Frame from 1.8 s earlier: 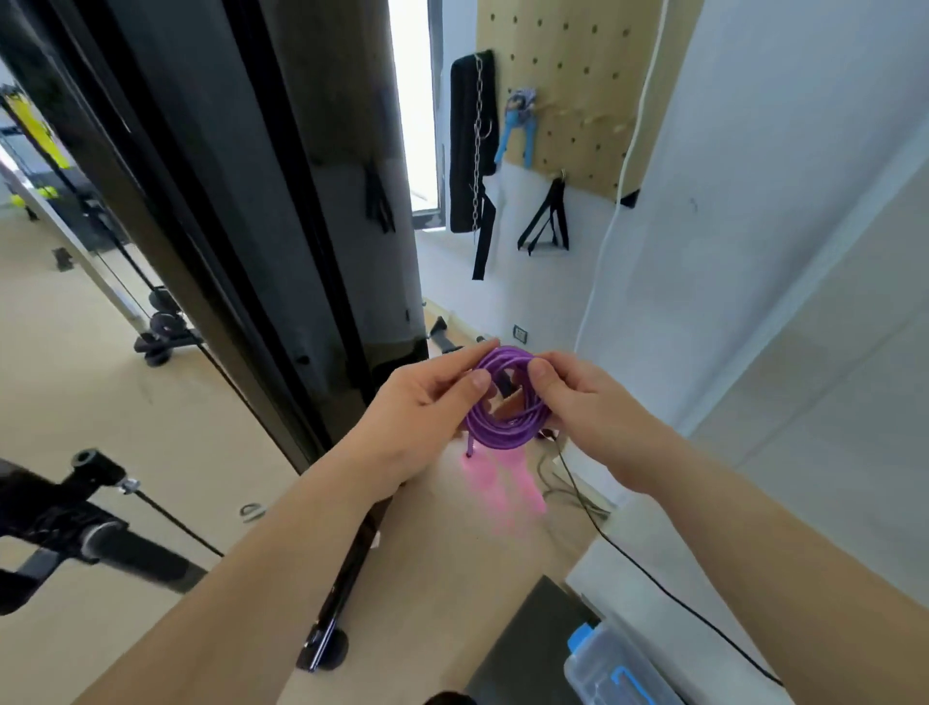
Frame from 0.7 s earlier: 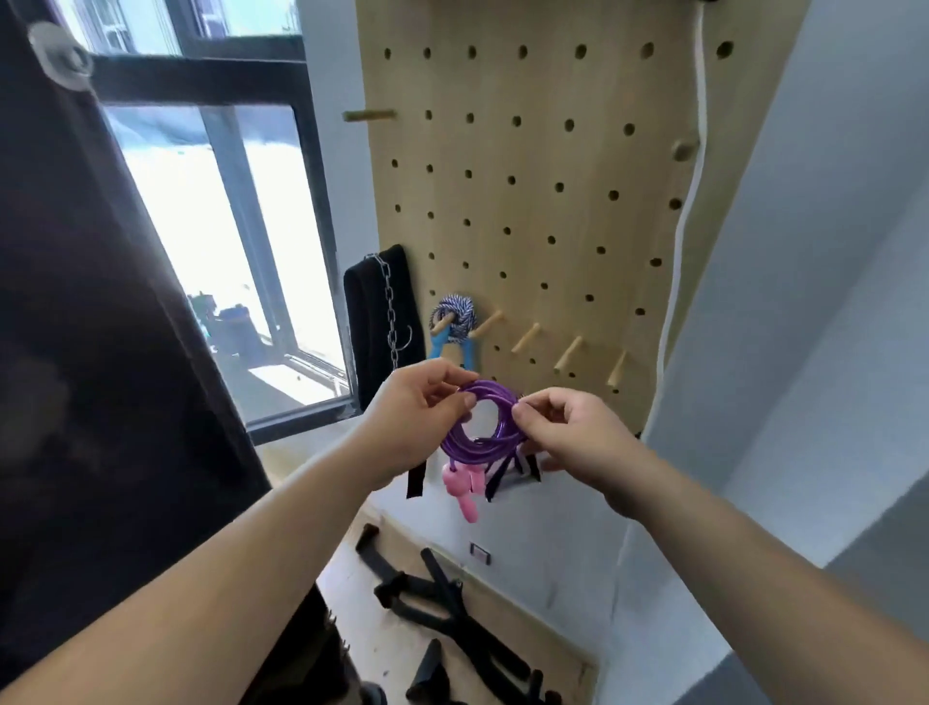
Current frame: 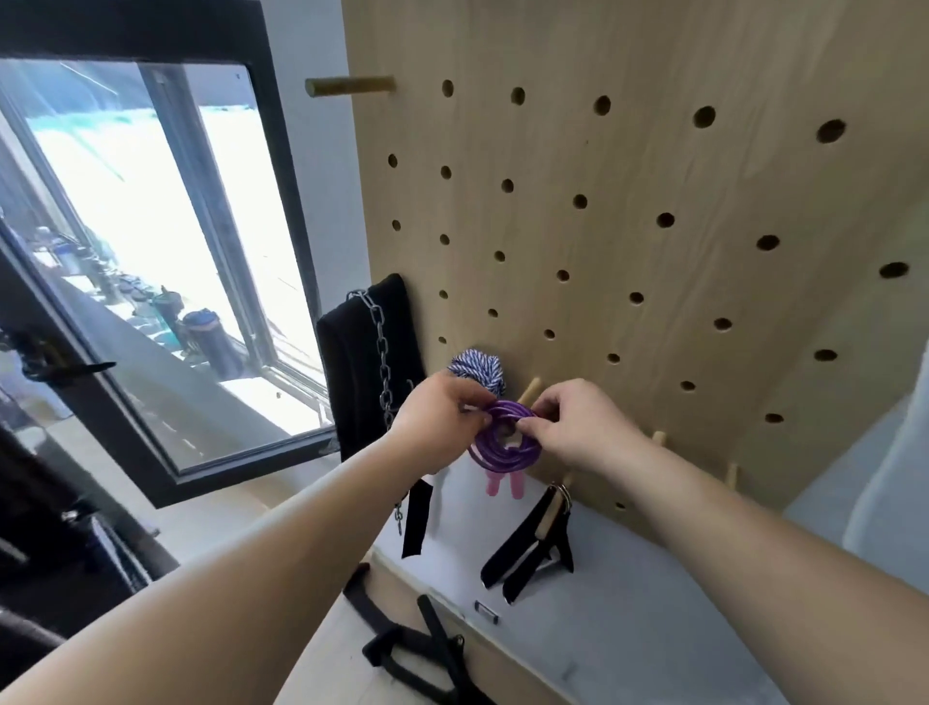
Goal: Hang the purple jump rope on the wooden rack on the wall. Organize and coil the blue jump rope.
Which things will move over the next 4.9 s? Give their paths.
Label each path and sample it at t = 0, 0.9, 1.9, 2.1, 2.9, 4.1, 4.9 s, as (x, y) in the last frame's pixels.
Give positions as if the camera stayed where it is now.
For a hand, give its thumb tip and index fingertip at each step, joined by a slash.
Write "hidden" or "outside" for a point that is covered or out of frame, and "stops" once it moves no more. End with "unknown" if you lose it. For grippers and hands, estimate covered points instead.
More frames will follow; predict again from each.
purple jump rope with pink handles: (505, 442) (526, 419) hidden hidden hidden hidden hidden
left hand: (484, 413)/(496, 400) (418, 516)/(436, 501) unknown
right hand: (515, 419)/(534, 432) (460, 469)/(474, 461) unknown

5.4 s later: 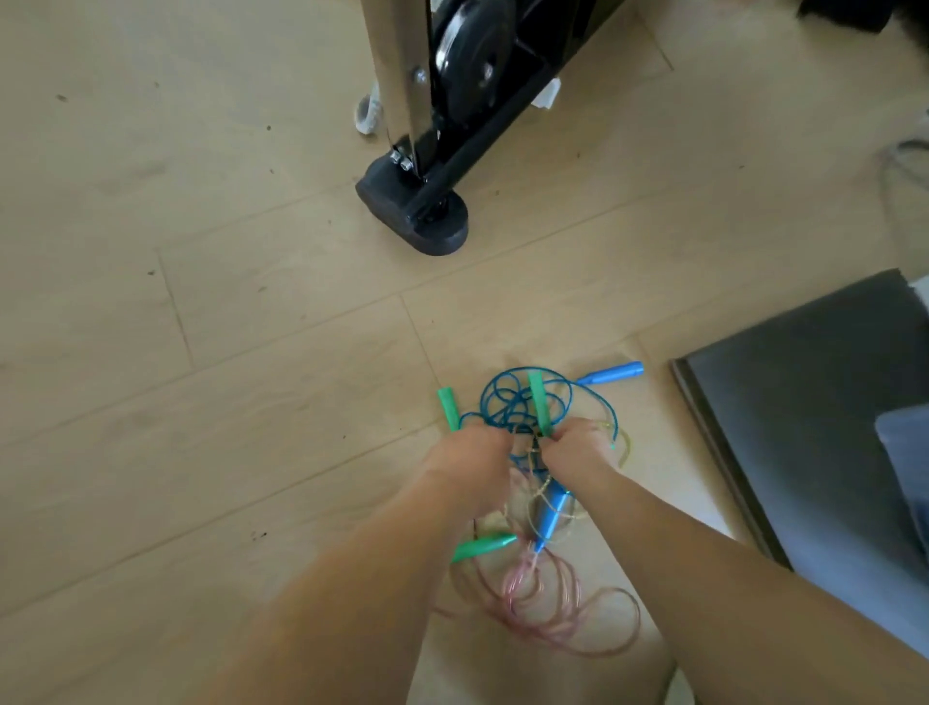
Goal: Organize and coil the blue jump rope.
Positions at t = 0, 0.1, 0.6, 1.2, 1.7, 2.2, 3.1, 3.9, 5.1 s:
blue jump rope with green handles: (524, 404) (525, 401) (580, 407) (828, 615) hidden (671, 622) outside (786, 655) outside
left hand: (494, 461)/(500, 459) (495, 458)/(501, 453) (583, 463)/(581, 462) unknown
right hand: (538, 441)/(549, 445) (542, 437)/(551, 441) (607, 315)/(603, 335) (898, 325)/(874, 333) unknown

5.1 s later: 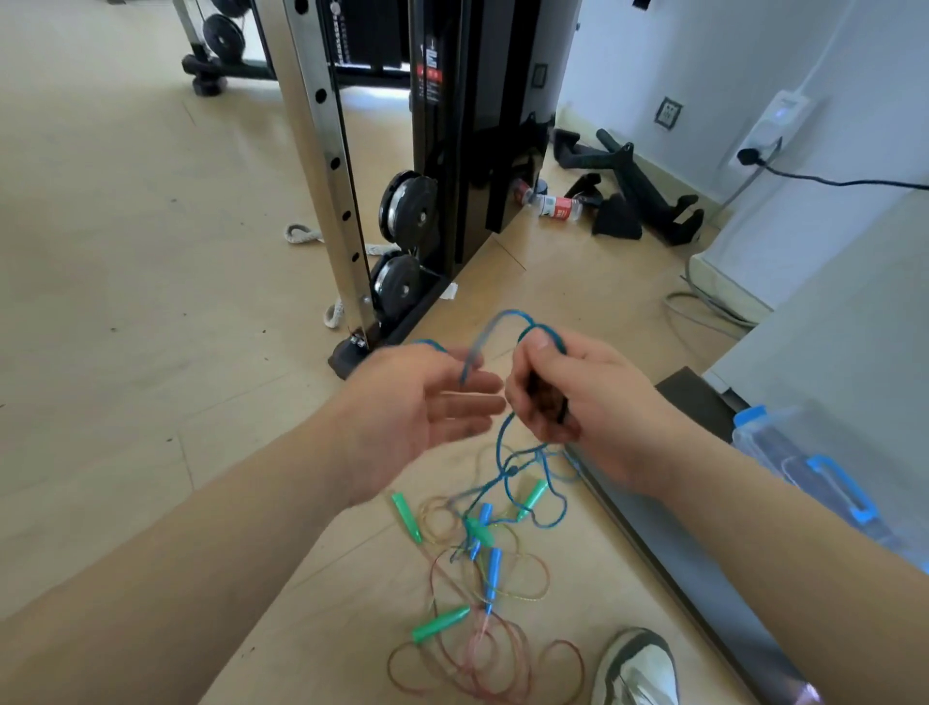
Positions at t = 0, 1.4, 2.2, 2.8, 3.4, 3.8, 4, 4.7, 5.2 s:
blue jump rope with green handles: (515, 429) (504, 415) (503, 447) (490, 426) (493, 390) (496, 440) (462, 407) (527, 442) (498, 417)
left hand: (464, 368)/(485, 365) (430, 301)/(450, 315) (476, 484)/(462, 500) (481, 355)/(484, 374) (467, 345)/(479, 370) (434, 314)/(454, 332) (382, 280)/(407, 296) (486, 391)/(494, 389) (466, 403)/(464, 409)
right hand: (528, 341)/(524, 379) (534, 391)/(539, 406) (590, 313)/(575, 323) (520, 400)/(516, 405) (535, 419)/(522, 396) (491, 438)/(495, 434) (502, 422)/(515, 428) (523, 378)/(515, 411) (583, 396)/(591, 416)

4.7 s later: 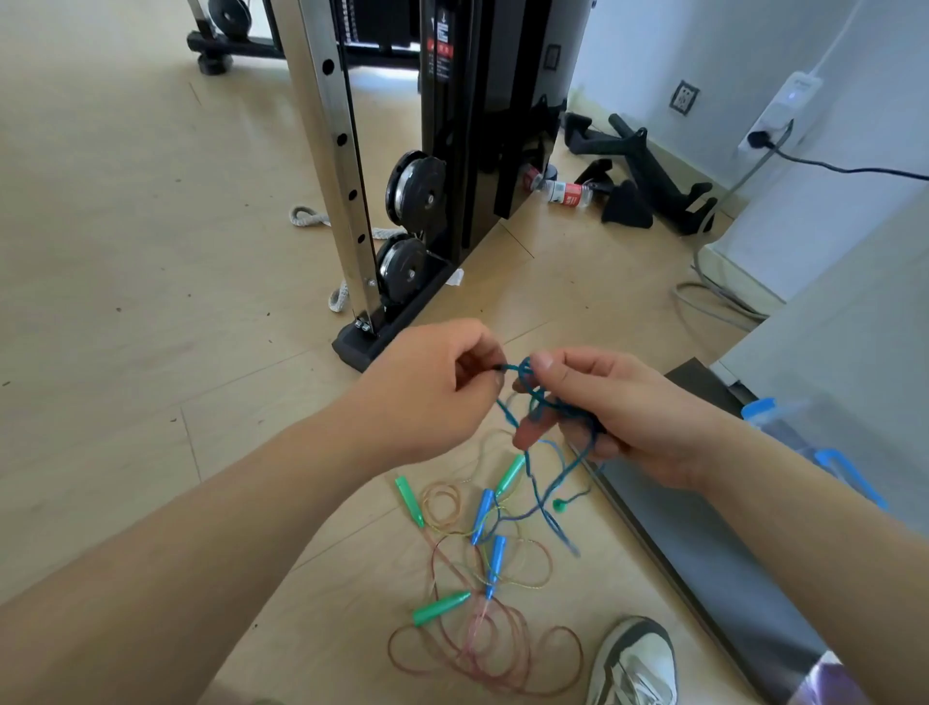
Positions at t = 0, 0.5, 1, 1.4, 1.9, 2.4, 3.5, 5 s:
blue jump rope with green handles: (534, 426) (504, 401) (527, 422) (530, 431) (498, 419) (495, 384) (505, 451) (480, 457)
left hand: (493, 373)/(501, 372) (472, 386)/(470, 391) (451, 398)/(449, 393) (530, 439)/(536, 426) (487, 366)/(497, 385) (428, 239)/(452, 232) (485, 413)/(480, 353) (496, 416)/(487, 437)
right hand: (531, 360)/(522, 395) (591, 382)/(599, 402) (573, 364)/(569, 380) (540, 340)/(520, 357) (547, 317)/(523, 334) (513, 370)/(491, 397) (518, 364)/(508, 397) (557, 329)/(532, 340)

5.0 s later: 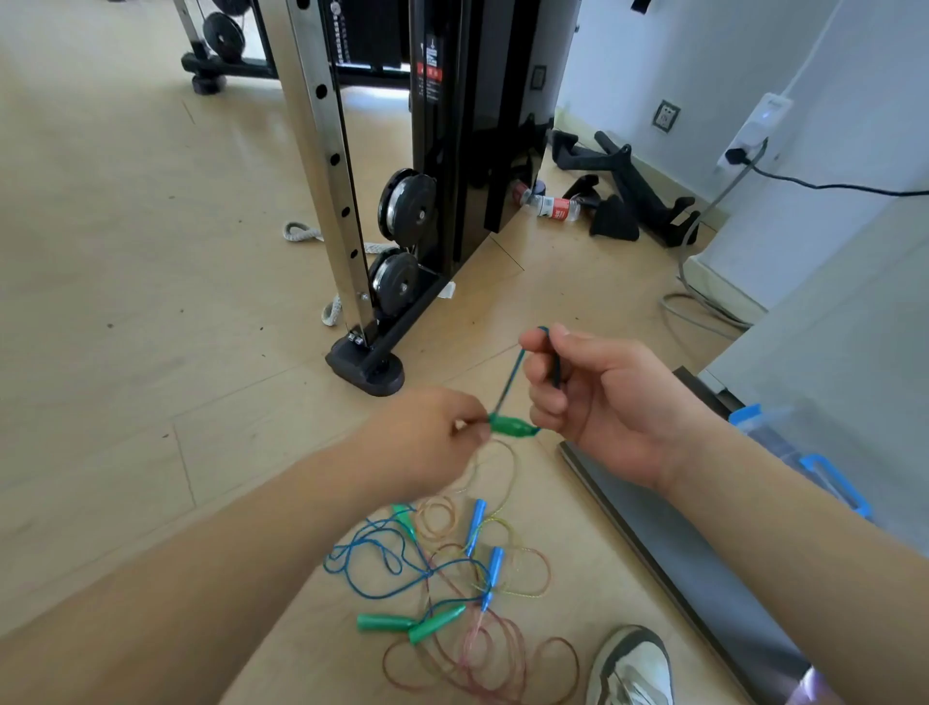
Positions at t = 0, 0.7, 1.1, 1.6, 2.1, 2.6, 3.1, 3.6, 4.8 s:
blue jump rope with green handles: (472, 465) (484, 417) (542, 429) (523, 404) (520, 411) (543, 397) (529, 397) (519, 403) (534, 402)
left hand: (487, 425)/(479, 446) (474, 331)/(469, 359) (544, 480)/(494, 499) (497, 391)/(496, 415) (474, 328)/(470, 357) (541, 430)/(526, 457) (485, 387)/(498, 404) (486, 357)/(493, 374) (481, 378)/(486, 409)
right hand: (544, 340)/(521, 351) (515, 361)/(496, 394) (539, 339)/(527, 354) (536, 330)/(517, 347) (519, 368)/(497, 401) (543, 371)/(522, 382) (529, 349)/(497, 358) (524, 372)/(491, 388) (533, 364)/(494, 383)

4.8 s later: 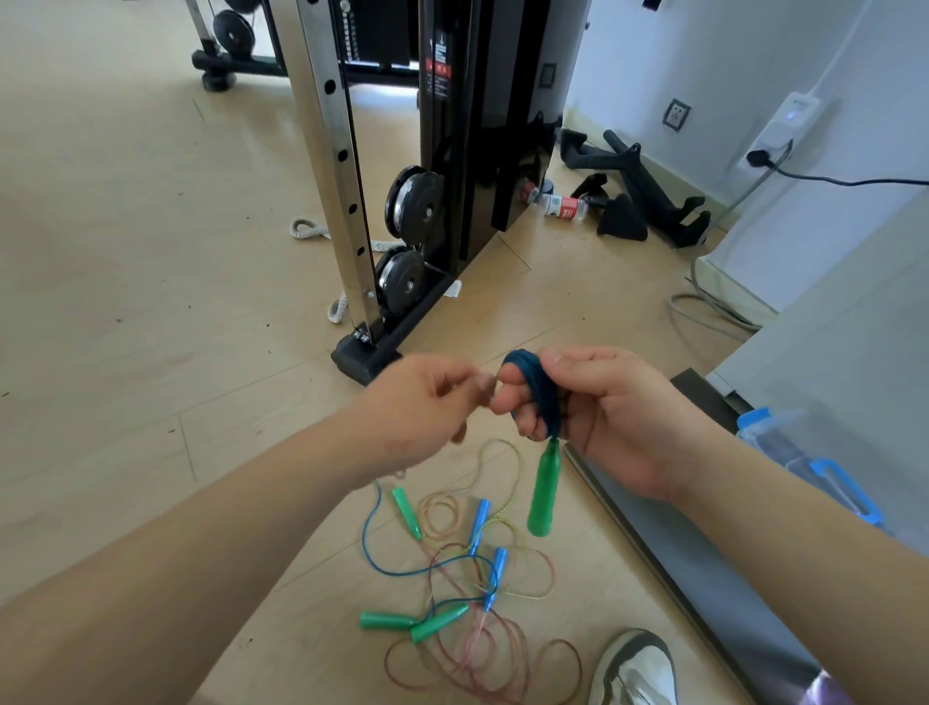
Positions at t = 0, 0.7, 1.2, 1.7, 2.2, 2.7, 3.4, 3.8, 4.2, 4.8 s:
blue jump rope with green handles: (540, 403) (541, 404) (549, 392) (542, 382) (529, 414) (541, 380) (526, 386) (527, 399) (512, 402) (506, 391)
left hand: (487, 378)/(492, 408) (482, 354)/(478, 384) (527, 405)/(522, 426) (511, 423)/(498, 452) (496, 358)/(481, 373) (525, 464)/(502, 480) (488, 425)/(486, 454) (505, 392)/(510, 412) (457, 364)/(462, 380) (499, 416)/(510, 413)
right hand: (539, 364)/(501, 383) (542, 365)/(504, 391) (552, 367)/(527, 379) (556, 340)/(513, 347) (528, 385)/(502, 407) (560, 348)/(525, 355) (556, 335)/(496, 352) (518, 370)/(498, 404) (510, 374)/(480, 384) (519, 423)/(496, 412)

